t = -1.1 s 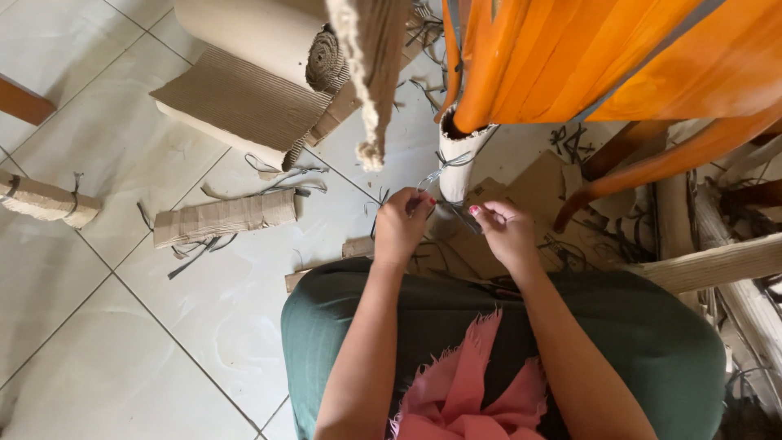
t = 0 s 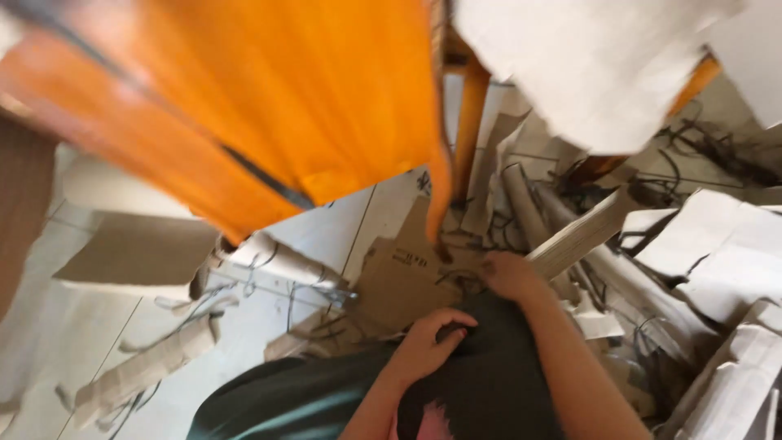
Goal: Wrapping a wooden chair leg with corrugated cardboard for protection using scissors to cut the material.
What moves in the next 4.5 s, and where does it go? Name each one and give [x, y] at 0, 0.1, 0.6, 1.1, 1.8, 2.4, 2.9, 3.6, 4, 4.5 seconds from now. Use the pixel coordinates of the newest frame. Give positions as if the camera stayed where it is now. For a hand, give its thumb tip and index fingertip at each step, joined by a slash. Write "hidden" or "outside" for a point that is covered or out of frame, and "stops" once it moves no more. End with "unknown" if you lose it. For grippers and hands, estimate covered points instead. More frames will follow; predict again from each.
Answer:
black-handled scissors: [422, 339] [441, 308] [506, 228] [421, 272] [217, 376] [228, 408] [220, 397] stops
grey plastic tying string: hidden hidden hidden [478, 265] [381, 282] [383, 271] [364, 277] [363, 267] [350, 282] [354, 315]
left hand: [461, 330]/[476, 325] [475, 317]/[491, 315] [505, 285]/[519, 284] [446, 357]/[452, 345] [340, 307]/[354, 292] [343, 364]/[332, 334] [308, 301]/[305, 271] [329, 287]/[324, 267] [323, 311]/[328, 308] [338, 315]/[344, 318]
right hand: [484, 271]/[485, 269] [477, 276]/[478, 273] [485, 268]/[487, 258] [482, 266]/[474, 253] [374, 296]/[376, 287] [365, 250]/[372, 260] [356, 272]/[369, 268] [350, 264]/[359, 263] [357, 274]/[358, 272] [365, 315]/[364, 313]

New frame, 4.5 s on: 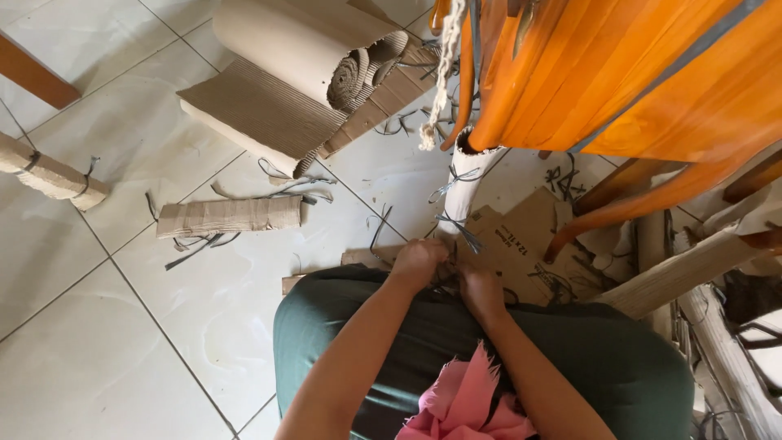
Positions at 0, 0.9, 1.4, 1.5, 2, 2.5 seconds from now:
right hand: [462, 269]/[457, 266] [451, 258]/[449, 243] [462, 256]/[459, 252] [460, 257]/[459, 252] [454, 255]/[451, 254] [441, 252]/[447, 250]

